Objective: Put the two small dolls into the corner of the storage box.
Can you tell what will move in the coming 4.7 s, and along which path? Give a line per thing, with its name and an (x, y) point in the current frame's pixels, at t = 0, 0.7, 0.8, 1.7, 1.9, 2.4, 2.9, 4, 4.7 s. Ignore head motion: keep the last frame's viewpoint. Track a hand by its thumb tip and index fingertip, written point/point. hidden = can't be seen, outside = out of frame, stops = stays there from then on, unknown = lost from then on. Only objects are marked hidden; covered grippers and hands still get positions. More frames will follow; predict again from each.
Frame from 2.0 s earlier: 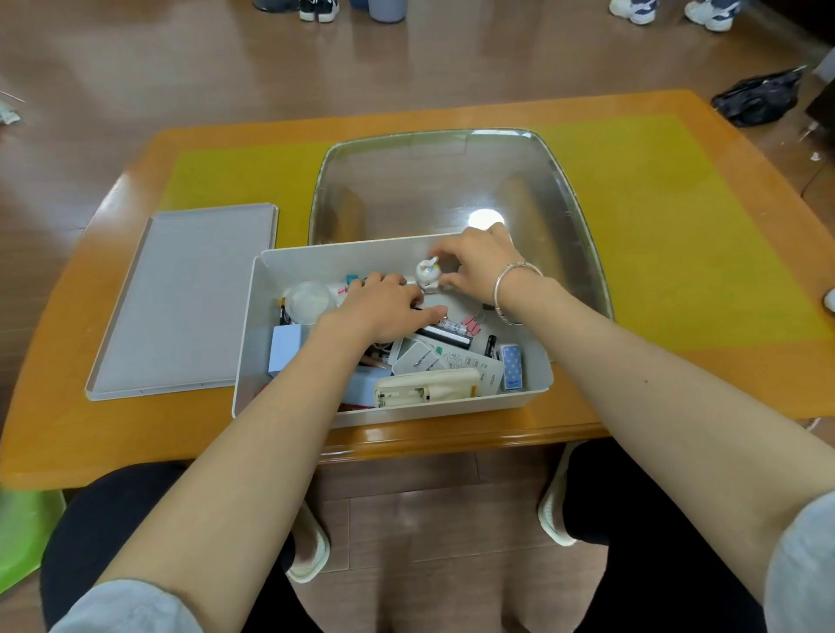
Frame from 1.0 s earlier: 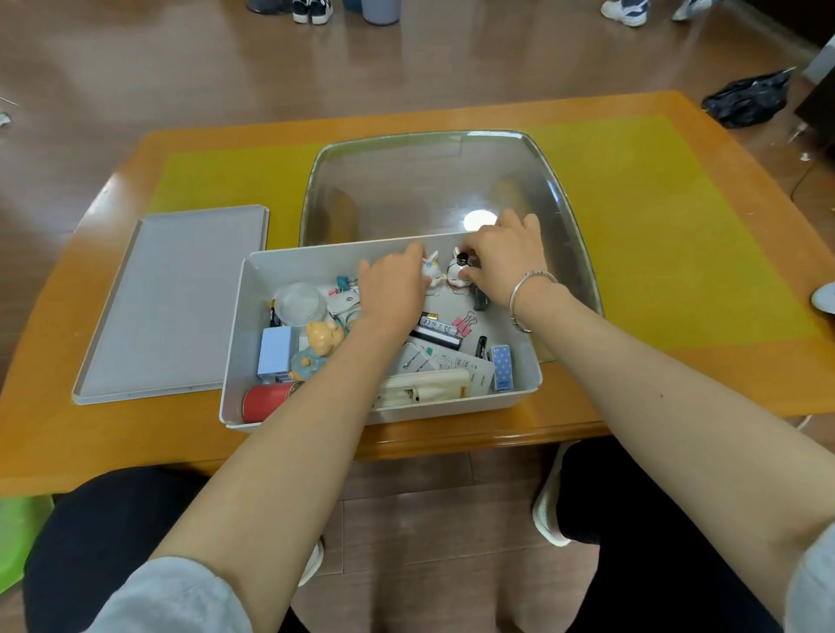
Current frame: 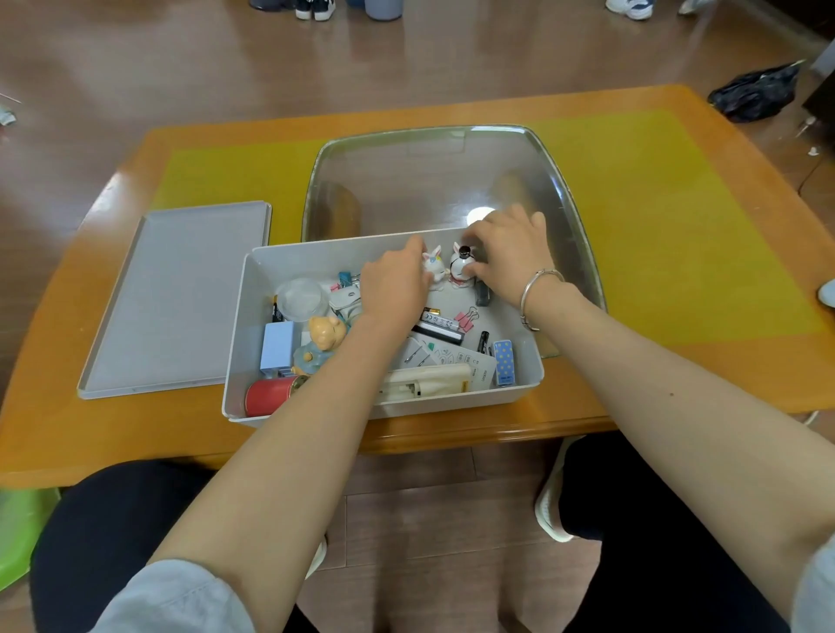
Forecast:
small grey-blue bottle: (481, 291) (481, 291) (481, 291) (480, 285) (474, 287) (464, 293) stops
left hand: (427, 266)/(419, 250) (463, 316)/(466, 307) (461, 317)/(466, 310) (471, 308)/(484, 295) (461, 306)/(470, 297) (434, 276)/(431, 274) (440, 265)/(432, 252) (447, 264)/(435, 249) (431, 269)/(429, 250)
right hand: (467, 262)/(468, 237) (500, 260)/(495, 239) (501, 261)/(494, 239) (502, 263)/(491, 241) (500, 262)/(491, 241) (497, 260)/(498, 227) (467, 259)/(473, 250) (491, 242)/(481, 245) (483, 245)/(481, 233)

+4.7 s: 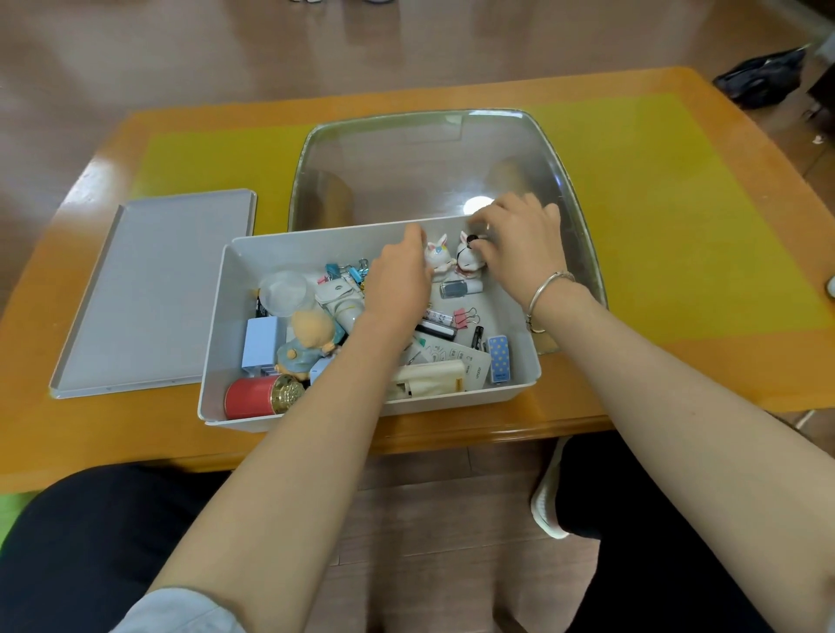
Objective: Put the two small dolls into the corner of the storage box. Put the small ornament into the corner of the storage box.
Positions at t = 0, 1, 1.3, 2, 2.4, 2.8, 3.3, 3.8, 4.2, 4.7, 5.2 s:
orange and blue figurine ornament: (305, 341) (305, 341) (305, 341) (305, 341) (305, 341) (305, 341) (305, 341) (305, 341) (305, 341) (295, 344) (292, 291)
left hand: (423, 261)/(421, 241) (480, 314)/(474, 296) (481, 314)/(473, 285) (430, 253)/(411, 238) (432, 250)/(428, 239) (419, 254)/(429, 235) (302, 275)/(307, 239) (224, 320)/(220, 258) (228, 333)/(214, 269) (223, 321)/(211, 279) (223, 320)/(214, 280)
right hand: (478, 236)/(476, 222) (504, 257)/(494, 215) (504, 257)/(494, 213) (476, 239)/(474, 223) (480, 239)/(474, 235) (480, 241)/(473, 229) (464, 309)/(452, 308) (466, 319)/(452, 312) (377, 307)/(365, 290) (317, 342)/(287, 313) (306, 298)/(307, 260)

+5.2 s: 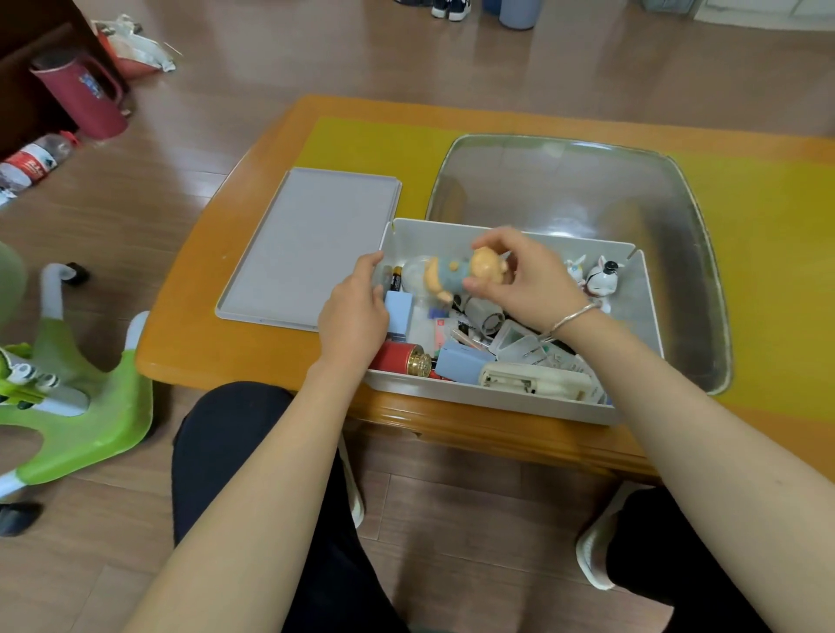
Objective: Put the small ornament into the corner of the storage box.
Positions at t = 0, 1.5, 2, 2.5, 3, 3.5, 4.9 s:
orange and blue figurine ornament: (463, 273) (596, 267) (600, 263) (599, 264) (599, 265) (597, 265) (585, 273)
grey and black stapler: (571, 323) (571, 323) (558, 321) (514, 321) (475, 320) (435, 340) (435, 340)
left hand: (376, 285)/(377, 249) (548, 357)/(529, 310) (570, 337)/(541, 306) (546, 342)/(516, 312) (433, 322)/(479, 285) (554, 301)/(535, 272) (511, 320)/(487, 311)
right hand: (462, 283)/(469, 250) (597, 278)/(609, 258) (599, 276)/(612, 257) (600, 277)/(612, 255) (599, 278)/(611, 256) (599, 276)/(611, 255) (590, 287)/(602, 260)

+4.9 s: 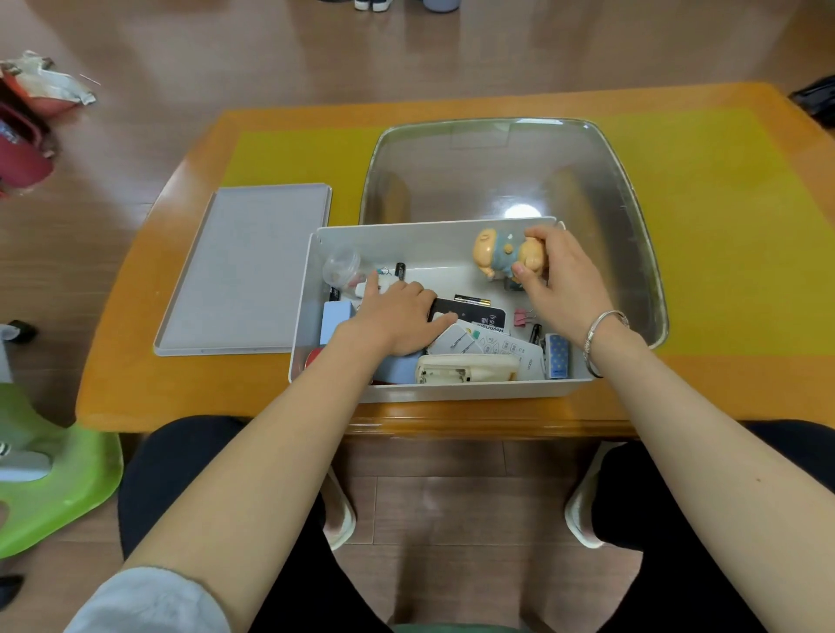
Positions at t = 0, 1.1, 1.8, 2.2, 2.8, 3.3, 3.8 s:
orange and blue figurine ornament: (506, 253) (451, 275) (459, 272) stops
left hand: (450, 310)/(430, 303) (452, 308)/(447, 288) (511, 310)/(465, 264) (522, 315)/(486, 264) stops
right hand: (516, 265)/(524, 237) (483, 267)/(474, 248) (506, 256)/(504, 237) (506, 253)/(505, 235) (521, 245)/(528, 230) (544, 238)/(533, 232) (540, 236)/(534, 234)

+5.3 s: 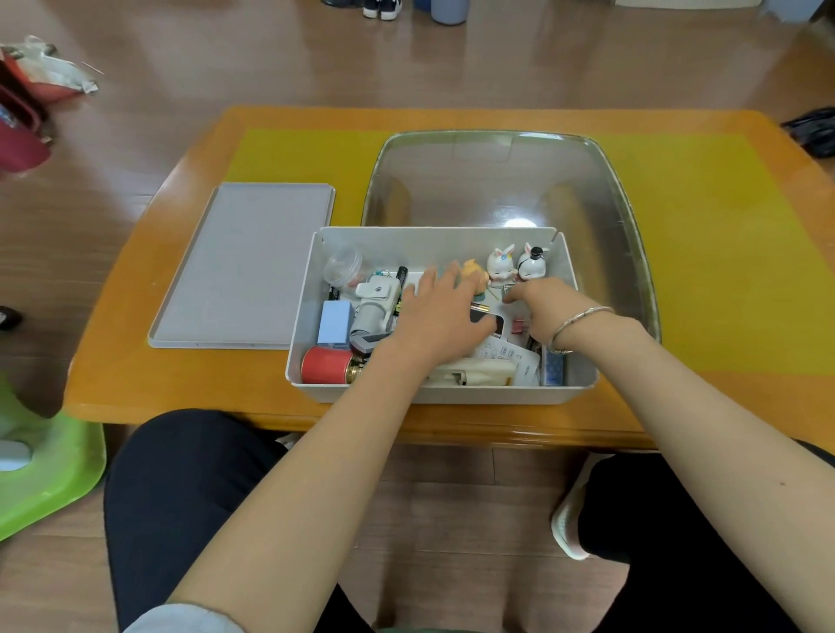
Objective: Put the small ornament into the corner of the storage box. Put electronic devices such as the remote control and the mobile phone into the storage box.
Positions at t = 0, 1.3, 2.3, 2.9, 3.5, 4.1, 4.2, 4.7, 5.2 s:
small clear plastic cup: (343, 268) (340, 276) (370, 295) (340, 288) (328, 285) (339, 290) (341, 291) (349, 294) (341, 292)
white square plastic piece: hidden hidden hidden (436, 330) (475, 282) (363, 280) (352, 279) stops
black phone-like device: (488, 321) (488, 321) (488, 321) (488, 321) (488, 321) (488, 321) (488, 321) (463, 313) (465, 319)
left hand: (488, 313)/(479, 270) (307, 313)/(298, 263) (402, 312)/(351, 255) (369, 304)/(318, 256) (355, 292)/(329, 264) (343, 305)/(335, 291) (343, 305)/(339, 293) (353, 310)/(360, 290) (355, 311)/(362, 291)
right hand: (530, 317)/(504, 294) (345, 275)/(357, 258) (449, 282)/(449, 273) (429, 339)/(464, 346) (486, 264)/(489, 269) (398, 262)/(397, 275) (425, 260)/(424, 268) (483, 321)/(496, 315) (483, 326)/(483, 311)

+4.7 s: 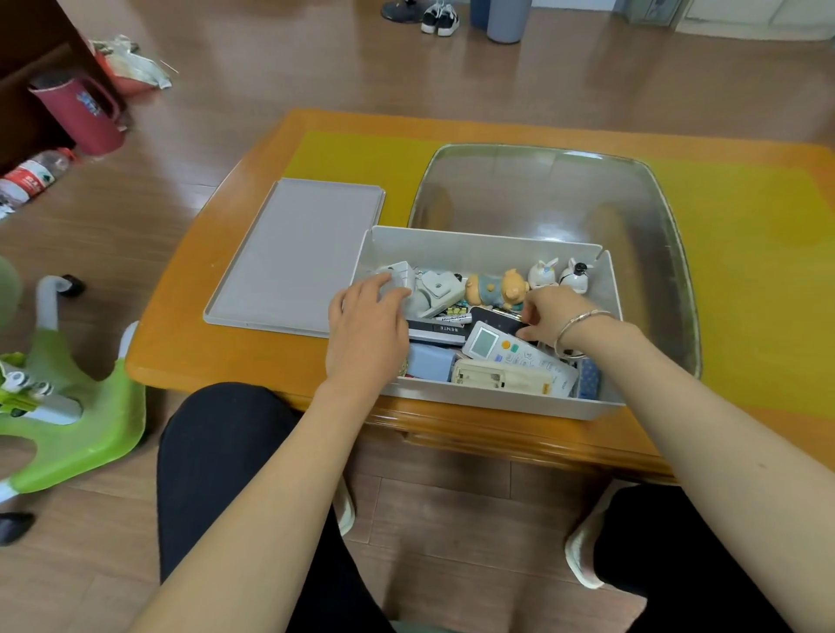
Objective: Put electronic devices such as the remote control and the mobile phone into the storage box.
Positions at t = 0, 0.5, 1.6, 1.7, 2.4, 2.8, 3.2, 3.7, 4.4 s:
black phone-like device: (498, 321) (503, 327) (595, 303) (596, 303) (601, 302) (601, 303) (601, 303) (613, 295) (614, 292)
white remote control with screen: (519, 358) (519, 358) (542, 371) (540, 369) (420, 229) (425, 253) (418, 281) (392, 325) (392, 325)
cream remote control: (504, 378) (504, 378) (521, 385) (522, 384) (420, 249) (418, 252) (417, 255) stops
small blue patterned box: (588, 378) (588, 378) (588, 378) (588, 378) (588, 378) (588, 378) (588, 378) (588, 378) (557, 368)
left hand: (395, 306)/(404, 288) (397, 307)/(405, 289) (518, 385)/(528, 364) (520, 385)/(523, 360) (414, 259)/(400, 239) (412, 271)/(408, 243) (423, 308)/(419, 255) (489, 350)/(479, 316) (568, 384)/(559, 353)
right hand: (519, 331)/(532, 326) (519, 334)/(520, 321) (591, 296)/(596, 287) (590, 297)/(596, 288) (599, 293)/(602, 285) (595, 294)/(600, 287) (595, 293)/(602, 287) (615, 290)/(618, 283) (619, 289)/(621, 283)

